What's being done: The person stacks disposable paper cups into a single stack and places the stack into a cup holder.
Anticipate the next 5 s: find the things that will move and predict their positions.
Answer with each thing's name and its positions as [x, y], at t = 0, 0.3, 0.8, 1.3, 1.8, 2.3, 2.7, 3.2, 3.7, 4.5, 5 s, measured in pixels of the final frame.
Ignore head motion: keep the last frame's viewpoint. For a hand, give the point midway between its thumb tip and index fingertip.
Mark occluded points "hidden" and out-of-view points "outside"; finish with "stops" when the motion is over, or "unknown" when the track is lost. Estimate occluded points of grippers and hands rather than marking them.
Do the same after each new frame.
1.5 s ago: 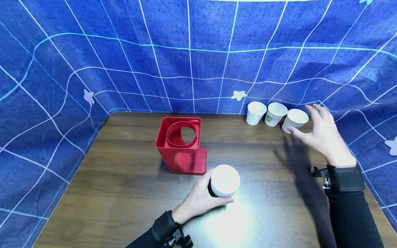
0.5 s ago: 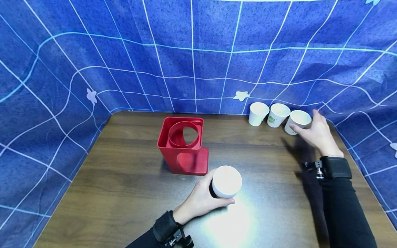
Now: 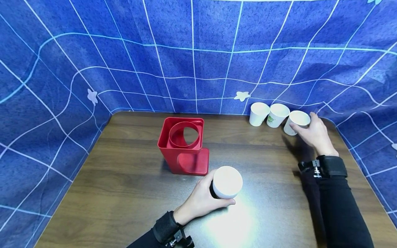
white paper cup stack: [227, 183] [227, 183] [227, 184] [227, 183] [227, 183] [227, 183] [227, 184] [226, 189] [225, 191] stops
white paper cup with green logo: [297, 122] [297, 122] [298, 125] [298, 132] [284, 131] [258, 140] [248, 150] [239, 162] [232, 169] [231, 176] [230, 178]
right hand: [296, 118] [295, 120] [297, 121] [298, 128] [281, 129] [258, 139] [247, 150] [237, 161] [231, 168] [228, 176] [226, 179]

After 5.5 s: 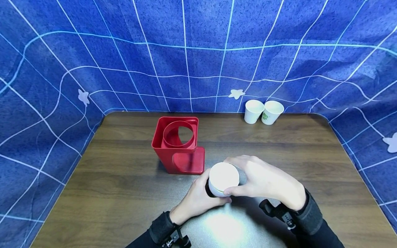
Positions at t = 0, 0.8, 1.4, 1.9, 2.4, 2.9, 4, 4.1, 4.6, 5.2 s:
right hand: [218, 180] [218, 181] [219, 182] [219, 182] [220, 181] [232, 167] [267, 112] [270, 111] stops

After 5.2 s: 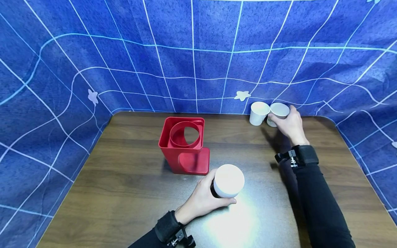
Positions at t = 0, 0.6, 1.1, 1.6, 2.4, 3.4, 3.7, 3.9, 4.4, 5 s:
white paper cup with green logo: [278, 114] [278, 114] [279, 116] [281, 125] [269, 128] [253, 147] [246, 156] [241, 164] [234, 173] [232, 176]
right hand: [277, 110] [276, 111] [279, 113] [280, 122] [268, 126] [251, 149] [245, 159] [239, 166] [233, 174] [232, 176]

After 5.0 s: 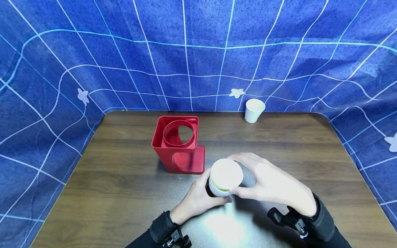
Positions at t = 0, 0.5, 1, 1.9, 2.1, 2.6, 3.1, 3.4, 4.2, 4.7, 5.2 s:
right hand: [226, 175] [225, 175] [225, 176] [223, 179] [223, 179] [234, 172] [252, 139] [257, 125] [257, 107] [251, 107] [251, 110]

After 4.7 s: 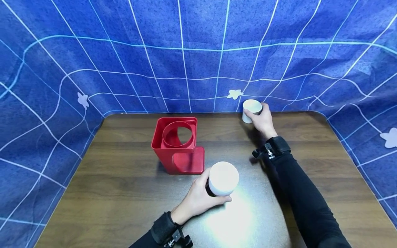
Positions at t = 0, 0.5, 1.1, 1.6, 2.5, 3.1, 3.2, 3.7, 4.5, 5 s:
white paper cup with green logo: [251, 110] [250, 113] [255, 123] [254, 128] [245, 134] [237, 153] [234, 158] [226, 170] [225, 173] [224, 174]
right hand: [249, 107] [248, 110] [252, 120] [251, 125] [243, 134] [236, 154] [233, 159] [223, 172] [222, 175] [220, 176]

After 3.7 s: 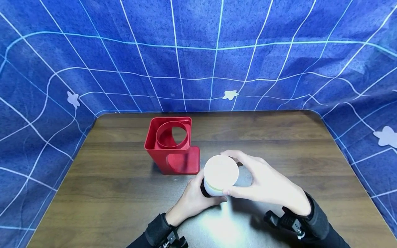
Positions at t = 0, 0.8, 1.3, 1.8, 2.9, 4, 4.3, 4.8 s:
white paper cup stack: [216, 192] [216, 192] [216, 191] [216, 189] [241, 160] stops
white paper cup with green logo: [221, 174] [220, 176] [219, 177] [219, 177] [245, 149] stops
left hand: [216, 183] [217, 183] [217, 183] [217, 183] [236, 157] [221, 169] [210, 181] [178, 170]
right hand: [218, 174] [217, 176] [215, 177] [214, 176] [240, 148] [249, 148] [240, 161] [202, 184]

